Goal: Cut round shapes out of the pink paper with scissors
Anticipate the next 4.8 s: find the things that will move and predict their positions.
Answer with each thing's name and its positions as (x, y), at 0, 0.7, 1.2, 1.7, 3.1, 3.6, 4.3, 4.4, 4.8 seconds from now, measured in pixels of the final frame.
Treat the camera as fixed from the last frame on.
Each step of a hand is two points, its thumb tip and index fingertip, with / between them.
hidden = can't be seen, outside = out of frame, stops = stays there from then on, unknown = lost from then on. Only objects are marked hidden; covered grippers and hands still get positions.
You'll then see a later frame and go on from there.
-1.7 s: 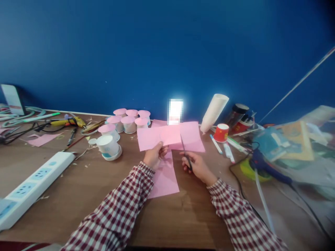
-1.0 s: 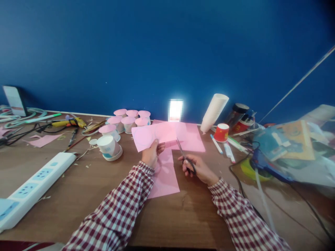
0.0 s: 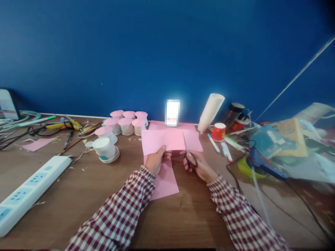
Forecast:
black-handled scissors: (187, 153) (192, 154) (191, 153) (192, 148) (201, 145) (201, 145) (203, 147) (203, 147) (191, 152)
pink paper strip: (163, 141) (167, 142) (167, 143) (167, 142) (177, 138) (177, 139) (179, 138) (179, 138) (166, 129)
small pink paper piece: hidden (198, 142) (197, 143) (204, 153) stops
left hand: (165, 146)/(169, 150) (169, 148)/(172, 152) (169, 148)/(172, 153) (168, 147)/(170, 150) (161, 146)/(163, 146) (163, 146)/(164, 148) (164, 146)/(166, 148) (163, 146)/(165, 148) (157, 142)/(157, 144)
right hand: (186, 153)/(182, 155) (187, 151)/(187, 157) (186, 151)/(187, 157) (186, 151)/(187, 148) (193, 149)/(195, 142) (194, 148)/(196, 141) (197, 146)/(200, 141) (197, 146)/(200, 142) (186, 155)/(185, 150)

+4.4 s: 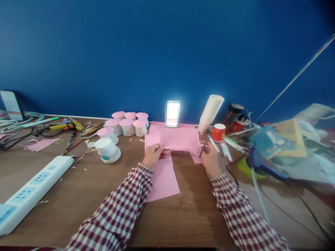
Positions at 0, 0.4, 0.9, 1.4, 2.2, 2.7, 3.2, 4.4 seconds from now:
black-handled scissors: (203, 147) (191, 152) (184, 157) (185, 155) stops
pink paper strip: (179, 139) (167, 130) (174, 133) (177, 136) (176, 137) (176, 137) (172, 138) (172, 142)
left hand: (164, 146)/(165, 148) (157, 142)/(157, 144) (163, 144)/(162, 146) (165, 147)/(167, 149) (165, 147)/(168, 150) (165, 148)/(168, 150) (165, 148)/(167, 149) (167, 150)/(170, 151)
right hand: (197, 146)/(200, 142) (186, 156)/(185, 151) (180, 161)/(178, 158) (182, 159)/(180, 156) stops

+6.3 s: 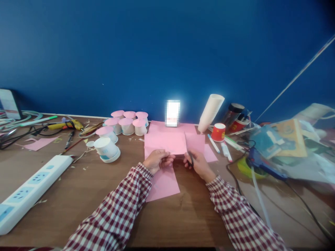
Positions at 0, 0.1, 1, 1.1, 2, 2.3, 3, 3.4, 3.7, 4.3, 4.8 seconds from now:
black-handled scissors: (189, 154) (189, 154) (210, 146) (203, 148) (191, 150) (192, 150) (192, 150) (197, 148) stops
pink paper strip: (175, 144) (175, 144) (199, 156) stops
pink paper strip: (164, 181) (164, 181) (164, 181) (164, 181) (159, 173) (159, 173) (156, 169) (164, 140) (172, 153) (171, 147) (158, 131)
left hand: (170, 153)/(171, 155) (170, 153)/(172, 155) (176, 157)/(179, 157) (166, 150)/(167, 150) (148, 147)/(144, 148) (148, 148)/(145, 149) (150, 144)/(148, 148) (151, 141)/(149, 140) (156, 147)/(154, 147) (155, 147)/(154, 146) (147, 140)/(146, 138)
right hand: (184, 153)/(184, 157) (184, 153)/(184, 157) (205, 140)/(204, 141) (199, 143)/(198, 142) (187, 152)/(187, 147) (187, 152)/(187, 148) (188, 151)/(187, 147) (191, 148)/(192, 145) stops

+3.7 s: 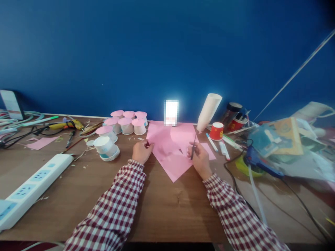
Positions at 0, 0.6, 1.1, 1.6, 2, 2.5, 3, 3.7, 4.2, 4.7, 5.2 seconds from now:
black-handled scissors: (194, 147) (195, 147) (195, 148) (181, 153) (181, 154) (182, 153) (183, 152) (183, 152) (185, 153) stops
pink paper strip: (170, 151) (169, 145) (156, 130) (153, 128) (158, 129) (164, 131) (168, 132) (167, 134) (169, 135) (168, 135) (166, 138)
left hand: (154, 146)/(153, 146) (153, 146)/(153, 145) (146, 139)/(145, 137) (146, 138)/(145, 137) (151, 140)/(151, 140) (155, 141)/(155, 141) (157, 143)/(158, 142) (158, 143)/(159, 142) (160, 145)/(160, 144) (160, 145)/(160, 143) (164, 146)/(163, 146)
right hand: (189, 147)/(189, 144) (190, 145)/(191, 143) (189, 146)/(190, 143) (178, 157)/(177, 154) (177, 159)/(176, 155) (177, 158)/(176, 155) (179, 155)/(178, 154) (179, 154)/(177, 152) (180, 153)/(178, 153) (180, 152)/(179, 154) (182, 150)/(182, 153)

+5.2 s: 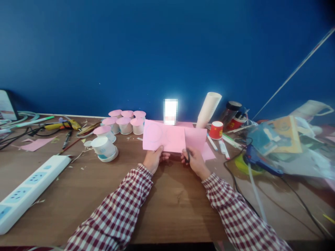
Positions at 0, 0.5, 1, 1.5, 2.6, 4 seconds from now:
black-handled scissors: (187, 151) (188, 151) (190, 150) (191, 151) (179, 160) (181, 157)
pink paper strip: (165, 137) (165, 137) (167, 139) (168, 140) (163, 129) (169, 133)
left hand: (163, 146)/(163, 145) (164, 147)/(164, 146) (168, 149)/(165, 149) (159, 144)/(156, 144) (154, 139)/(153, 142) (161, 143)/(160, 144)
right hand: (182, 150)/(182, 153) (183, 149)/(182, 153) (185, 146)/(185, 150) (186, 146)/(186, 151) (175, 162)/(173, 160) (176, 158)/(175, 156)

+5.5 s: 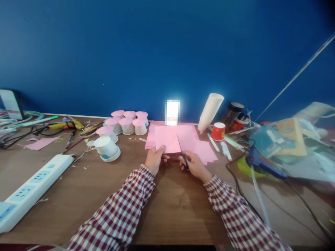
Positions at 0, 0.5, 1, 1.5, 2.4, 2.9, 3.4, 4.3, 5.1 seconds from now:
black-handled scissors: (184, 158) (186, 158) (186, 157) (188, 155) (190, 149) (191, 148) (204, 146) (174, 155) (173, 152)
pink paper strip: (169, 139) (171, 142) (171, 142) (173, 143) (174, 145) (175, 144) (191, 147) (193, 151) (193, 151)
left hand: (166, 145)/(165, 148) (168, 148)/(169, 150) (169, 149)/(170, 151) (171, 150)/(171, 153) (172, 152)/(172, 154) (172, 151)/(171, 152) (170, 150)/(171, 148) (178, 156)/(179, 158) (175, 153)/(176, 153)
right hand: (178, 157)/(177, 157) (180, 155)/(181, 158) (181, 154)/(182, 158) (183, 151)/(183, 157) (186, 149)/(184, 149) (184, 151)/(186, 145) (201, 149)/(203, 144) (179, 162)/(178, 161) (177, 161)/(175, 151)

